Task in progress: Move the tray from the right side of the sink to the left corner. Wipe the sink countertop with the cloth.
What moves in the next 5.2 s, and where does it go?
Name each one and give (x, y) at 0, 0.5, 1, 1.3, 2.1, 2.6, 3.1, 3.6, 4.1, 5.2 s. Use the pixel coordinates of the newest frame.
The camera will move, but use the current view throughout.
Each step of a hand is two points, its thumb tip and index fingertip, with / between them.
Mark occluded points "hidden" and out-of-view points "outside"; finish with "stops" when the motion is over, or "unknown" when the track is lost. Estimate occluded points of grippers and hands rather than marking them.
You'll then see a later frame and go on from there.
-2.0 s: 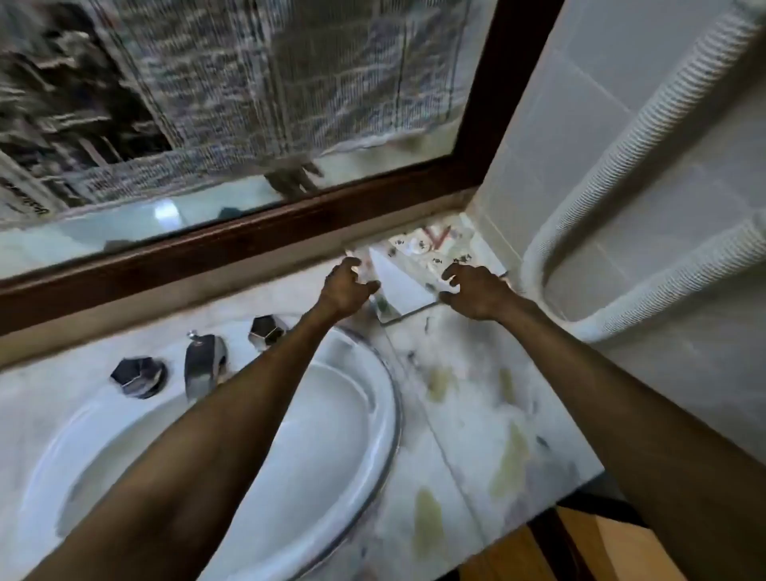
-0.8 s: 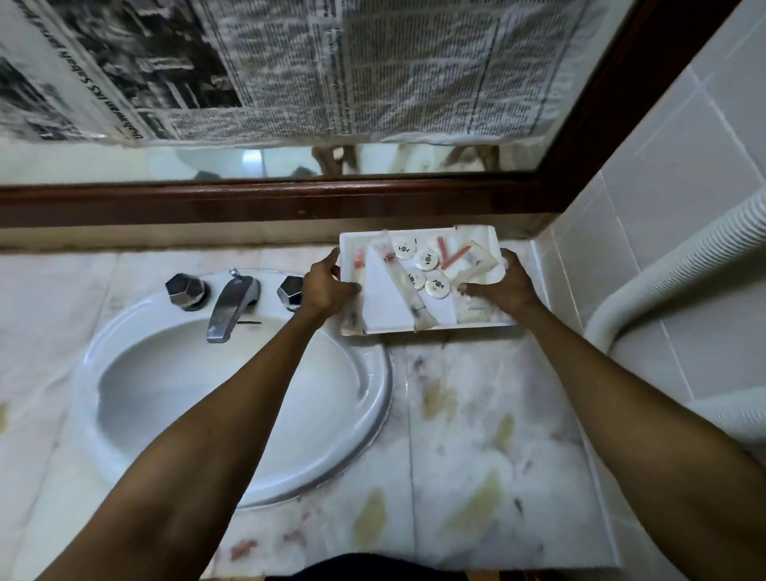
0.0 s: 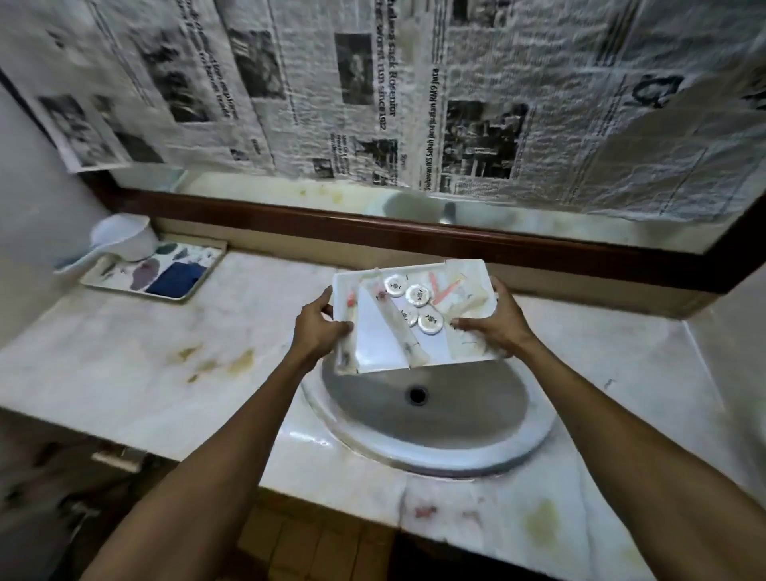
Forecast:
white tray of toiletries: (414, 315) (233, 341) (136, 335) (107, 347) (63, 361) (64, 344) (61, 341) stops
blue folded cloth: (176, 279) (176, 279) (176, 279) (176, 279) (176, 279) (176, 279) (176, 279) (176, 279) (182, 279) (249, 284)
left hand: (350, 325)/(334, 288) (156, 362)/(135, 333) (61, 359)/(25, 349) (31, 376)/outside outside outside outside (144, 268)/(143, 266) (168, 263)/(172, 256) (255, 281)/(259, 267)
right hand: (452, 326)/(481, 281) (262, 337)/(297, 284) (156, 317)/(182, 276) (127, 323)/(139, 294) (73, 352)/(99, 300) (93, 325)/(98, 296) (102, 305)/(111, 290) (227, 282)/(241, 272) (233, 278)/(250, 266) (314, 296)/(331, 294)

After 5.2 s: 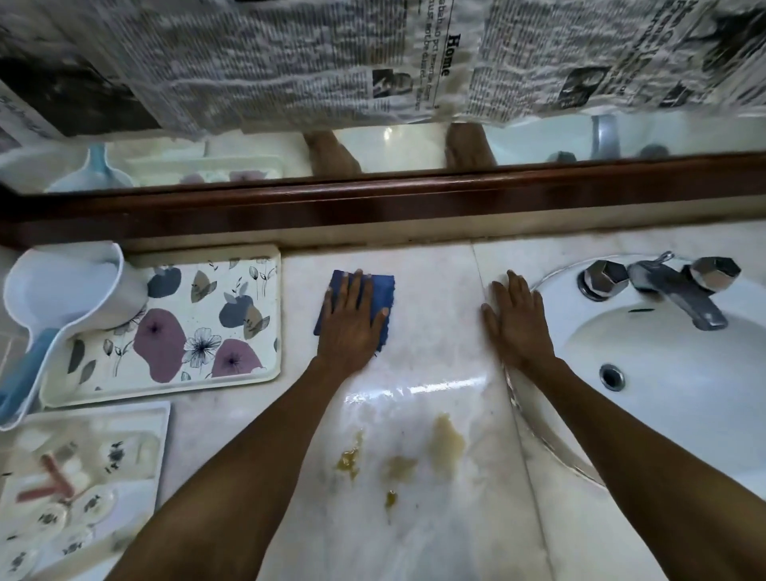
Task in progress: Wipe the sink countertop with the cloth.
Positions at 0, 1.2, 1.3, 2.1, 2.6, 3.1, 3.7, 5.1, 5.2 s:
blue folded cloth: (357, 308) (438, 289) (456, 313) (439, 360) (467, 305) (476, 286) (471, 302) (428, 363) (434, 380)
left hand: (381, 307)/(364, 278) (472, 296)/(458, 264) (489, 329)/(480, 296) (466, 378)/(468, 341) (494, 314)/(495, 286) (499, 295)/(503, 269) (494, 315)/(503, 289) (454, 372)/(457, 344) (459, 385)/(459, 358)
right hand: (490, 307)/(498, 291) (527, 302)/(519, 282) (533, 306)/(524, 289) (533, 310)/(529, 293) (552, 318)/(557, 297) (552, 310)/(557, 293) (552, 310)/(557, 292) (538, 344)/(553, 316) (540, 354)/(554, 324)

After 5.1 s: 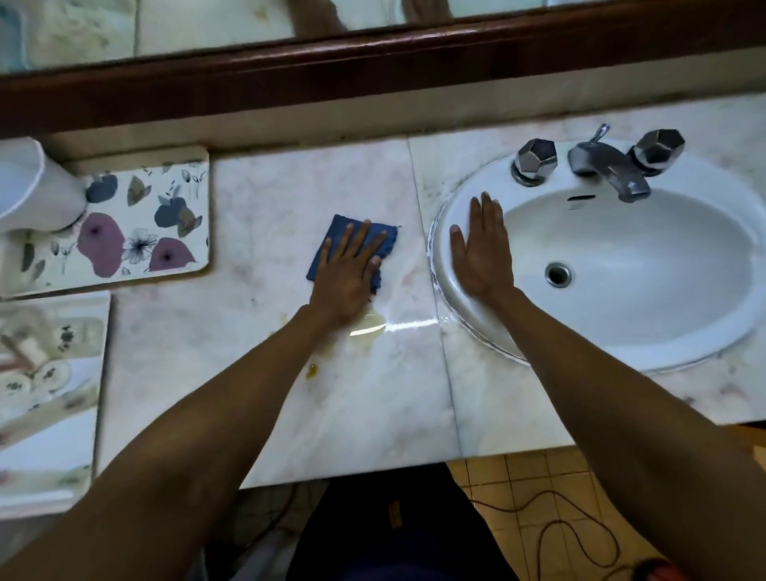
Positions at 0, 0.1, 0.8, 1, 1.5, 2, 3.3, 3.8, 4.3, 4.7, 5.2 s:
blue folded cloth: (352, 253) (356, 268) (399, 317) (382, 309) (385, 336) (326, 424) (282, 413) (180, 474) (160, 395) (148, 372) (151, 373)
left hand: (373, 257)/(380, 232) (374, 267)/(380, 245) (425, 337)/(427, 302) (405, 326)/(415, 294) (411, 351)/(412, 315) (355, 435)/(348, 393) (315, 423)/(307, 384) (215, 476)/(200, 438) (195, 394)/(176, 361) (183, 368)/(169, 334) (179, 367)/(169, 336)
right hand: (459, 228)/(479, 201) (460, 237)/(478, 209) (461, 260)/(474, 230) (461, 259)/(474, 229) (459, 263)/(476, 233) (367, 308)/(371, 274) (349, 320)/(357, 284) (260, 362)/(267, 320) (259, 363)/(264, 322) (260, 361)/(263, 320) (273, 356)/(271, 322)

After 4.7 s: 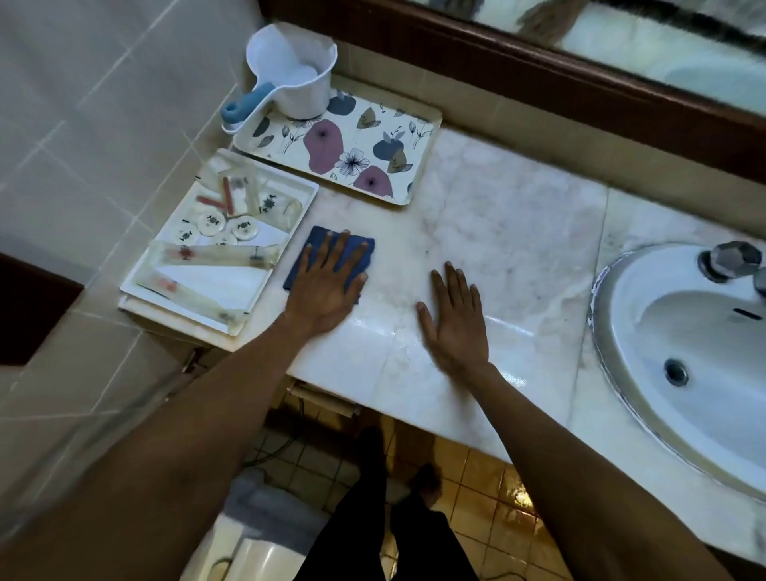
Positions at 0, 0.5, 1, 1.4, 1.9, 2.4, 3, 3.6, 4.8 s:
blue folded cloth: (329, 264) (329, 266) (410, 316) (505, 341) (507, 365) (592, 423) (708, 518) outside outside
left hand: (360, 275)/(357, 242) (354, 273)/(355, 244) (431, 338)/(444, 305) (535, 353)/(529, 317) (542, 373)/(525, 334) (609, 450)/(627, 417) (734, 551)/(739, 505) outside outside
right hand: (424, 303)/(438, 271) (435, 305)/(442, 277) (562, 330)/(568, 312) (655, 388)/(655, 377) (707, 445)/(695, 432) (763, 480)/(744, 463) outside outside outside

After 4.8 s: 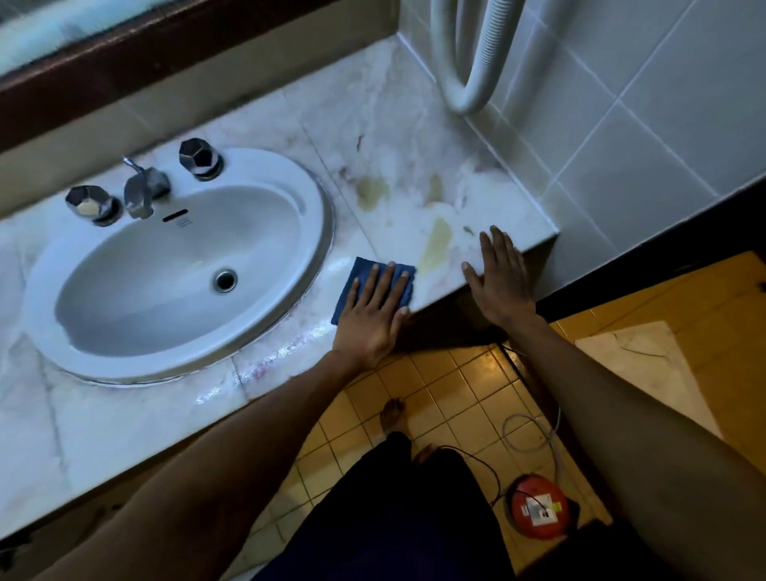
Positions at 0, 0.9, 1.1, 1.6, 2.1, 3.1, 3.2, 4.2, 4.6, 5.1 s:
blue folded cloth: (373, 294) (430, 228) (457, 245) (469, 196) (482, 190) (358, 209) (362, 192) (386, 165) (347, 135) (272, 113)
left hand: (400, 307)/(398, 271) (459, 235)/(453, 205) (477, 264)/(486, 234) (492, 197)/(488, 177) (511, 193)/(500, 165) (373, 209)/(364, 185) (384, 186)/(369, 167) (411, 171)/(413, 146) (370, 136)/(367, 114) (294, 107)/(280, 91)
right hand: (467, 264)/(485, 234) (524, 248)/(532, 225) (530, 242)/(534, 225) (533, 244)/(535, 228) (541, 244)/(537, 238) (446, 192)/(456, 168) (444, 191)/(455, 167) (443, 191)/(453, 164) (419, 173)/(430, 149) (364, 111)/(375, 89)

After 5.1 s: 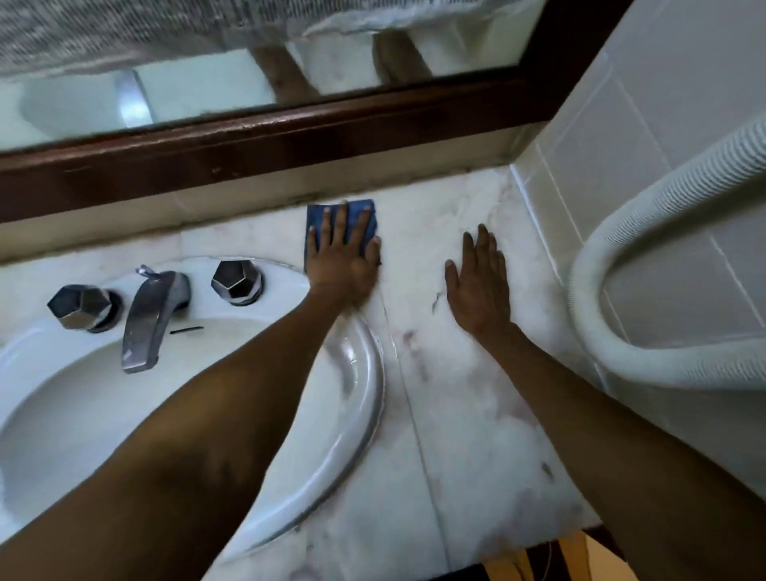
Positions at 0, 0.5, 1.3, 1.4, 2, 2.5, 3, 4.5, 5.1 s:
blue folded cloth: (341, 235) (393, 209) (477, 182) (478, 181) (474, 187) (395, 226) (429, 359) outside outside
left hand: (370, 238)/(358, 208) (425, 215)/(416, 188) (499, 195)/(511, 174) (498, 195)/(513, 175) (494, 200)/(508, 181) (418, 240)/(427, 211) (455, 381)/(459, 340) outside outside
right hand: (453, 264)/(472, 237) (450, 259)/(470, 233) (454, 256)/(472, 234) (453, 257)/(471, 233) (463, 266)/(479, 242) (481, 310)/(500, 284) (493, 375)/(508, 343) outside/(80, 558) outside

